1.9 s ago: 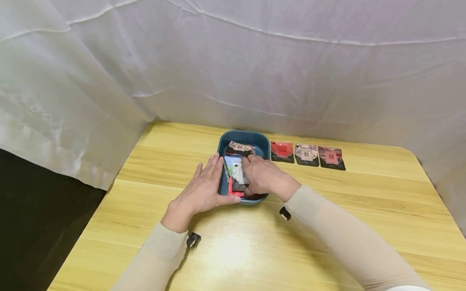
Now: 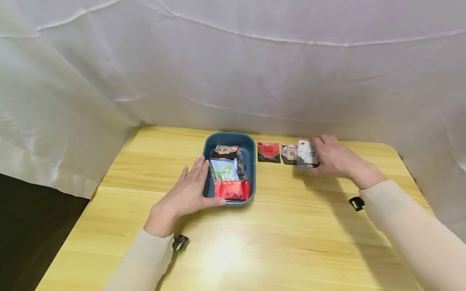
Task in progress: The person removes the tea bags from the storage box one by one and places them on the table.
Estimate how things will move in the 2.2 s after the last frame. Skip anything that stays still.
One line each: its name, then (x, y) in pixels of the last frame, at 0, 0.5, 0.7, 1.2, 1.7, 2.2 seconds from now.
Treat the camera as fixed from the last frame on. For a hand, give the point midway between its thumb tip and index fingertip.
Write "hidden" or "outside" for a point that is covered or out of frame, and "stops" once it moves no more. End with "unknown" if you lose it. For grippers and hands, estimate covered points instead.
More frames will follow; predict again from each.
white and black tea bag: (308, 154) (343, 152) (341, 156) (338, 158) (338, 158) (343, 159)
right hand: (311, 157) (346, 155) (345, 157) (342, 160) (339, 154) (287, 145)

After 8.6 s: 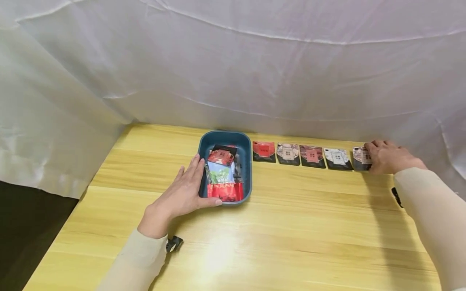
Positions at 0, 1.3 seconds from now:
right hand: (368, 159) (332, 146)

